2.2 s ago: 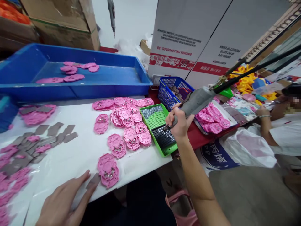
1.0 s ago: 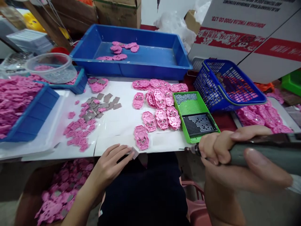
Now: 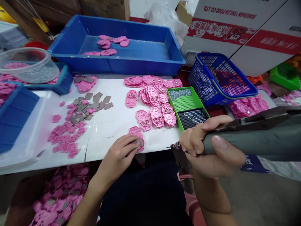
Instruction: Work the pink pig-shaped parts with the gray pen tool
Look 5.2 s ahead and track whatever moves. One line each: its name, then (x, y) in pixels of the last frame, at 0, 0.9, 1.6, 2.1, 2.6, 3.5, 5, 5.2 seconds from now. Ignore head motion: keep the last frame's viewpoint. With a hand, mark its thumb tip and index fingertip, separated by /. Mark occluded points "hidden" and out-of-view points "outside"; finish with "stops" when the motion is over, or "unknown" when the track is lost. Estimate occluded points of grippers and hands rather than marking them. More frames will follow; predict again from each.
gray electric screwdriver: (252, 137) (221, 130) (226, 130) (221, 133) (203, 128) (253, 94) (246, 93) (291, 103)
small gray plate: (140, 143) (160, 144) (160, 144) (161, 145) (160, 145) (161, 148) (161, 148) (160, 145)
pink pig-shaped part: (137, 138) (155, 140) (155, 141) (155, 141) (156, 140) stops
left hand: (138, 146)/(141, 145) (160, 149)/(164, 144) (161, 152)/(163, 146) (160, 151)/(162, 147) (160, 150)/(162, 147) (158, 153)/(164, 149) (160, 151)/(163, 145) (163, 147)/(166, 140)
right hand: (218, 134)/(213, 132) (180, 130)/(182, 128) (184, 130)/(183, 128) (174, 134)/(177, 131) (168, 136)/(171, 132) (220, 95)/(220, 96) (219, 94)/(220, 95) (234, 105)/(232, 104)

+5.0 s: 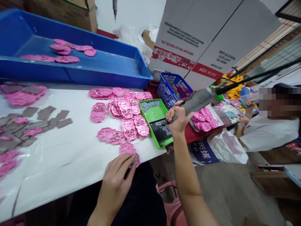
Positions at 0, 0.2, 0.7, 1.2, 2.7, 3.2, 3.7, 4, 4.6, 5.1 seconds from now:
gray electric screwdriver: (193, 104) (210, 112) (199, 156) (199, 167) (158, 121) (190, 122) (208, 136) (212, 139) (210, 142) (205, 139)
left hand: (134, 163)/(136, 156) (136, 158)/(138, 150) (138, 164)/(143, 161) (137, 167)/(141, 165) (135, 156)/(136, 152) (136, 157)/(137, 154) (142, 161)/(145, 160) (141, 161)/(143, 161) (140, 160)/(142, 161) (139, 158)/(139, 159)
right hand: (177, 104)/(178, 104) (184, 114)/(183, 113) (178, 165)/(174, 158) (171, 173)/(170, 167) (132, 131)/(137, 128) (160, 128)/(159, 124) (175, 140)/(172, 135) (174, 144)/(171, 139) (170, 145)/(168, 139) (165, 143)/(165, 139)

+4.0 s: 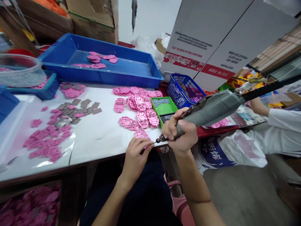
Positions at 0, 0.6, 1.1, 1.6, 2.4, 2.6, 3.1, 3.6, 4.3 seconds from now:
gray electric screwdriver: (206, 113) (205, 115) (202, 114) (199, 114) (176, 119) (171, 121) (188, 112) (189, 113) (189, 115)
left hand: (152, 143)/(154, 143) (152, 142)/(153, 143) (151, 141)/(151, 143) (147, 143)/(147, 143) (142, 142)/(144, 142) (141, 142)/(144, 142) (143, 142)/(145, 142) (148, 141)/(147, 143) (147, 142)/(148, 142)
right hand: (179, 118)/(177, 117) (176, 119)/(175, 116) (173, 119)/(172, 117) (171, 118)/(171, 117) (152, 123)/(155, 122) (146, 125)/(152, 124) (162, 117)/(164, 116) (164, 119)/(164, 117) (164, 120)/(164, 118)

